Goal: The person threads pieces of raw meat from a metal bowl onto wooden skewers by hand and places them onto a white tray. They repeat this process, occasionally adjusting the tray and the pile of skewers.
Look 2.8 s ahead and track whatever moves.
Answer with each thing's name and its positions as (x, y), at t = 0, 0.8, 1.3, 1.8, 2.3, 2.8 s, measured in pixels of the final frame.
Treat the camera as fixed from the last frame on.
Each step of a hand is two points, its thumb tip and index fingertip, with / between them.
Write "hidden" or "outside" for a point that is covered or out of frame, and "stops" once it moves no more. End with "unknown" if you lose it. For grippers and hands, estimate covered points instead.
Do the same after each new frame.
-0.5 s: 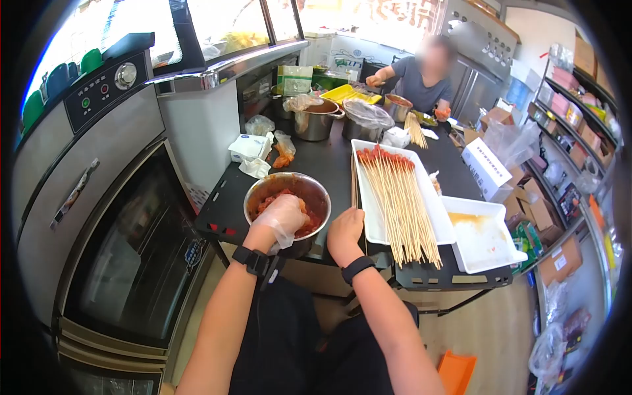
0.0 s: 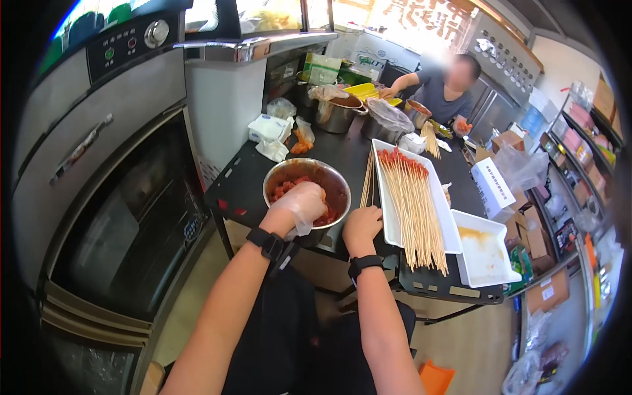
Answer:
wooden skewer: hidden (363, 211) (331, 235) (337, 257) (346, 281) (350, 282)
piece of raw meat: hidden hidden (296, 151) (313, 161) (319, 182) (319, 180)
left hand: (320, 210)/(319, 211) (315, 186)/(315, 184) (306, 142)/(319, 155) (319, 153)/(327, 164) (311, 173)/(318, 171) (318, 170)/(324, 166)
right hand: (359, 214)/(368, 212) (365, 236)/(368, 234) (340, 284)/(337, 276) (334, 262)/(326, 255) (336, 244)/(335, 223) (339, 243)/(336, 224)

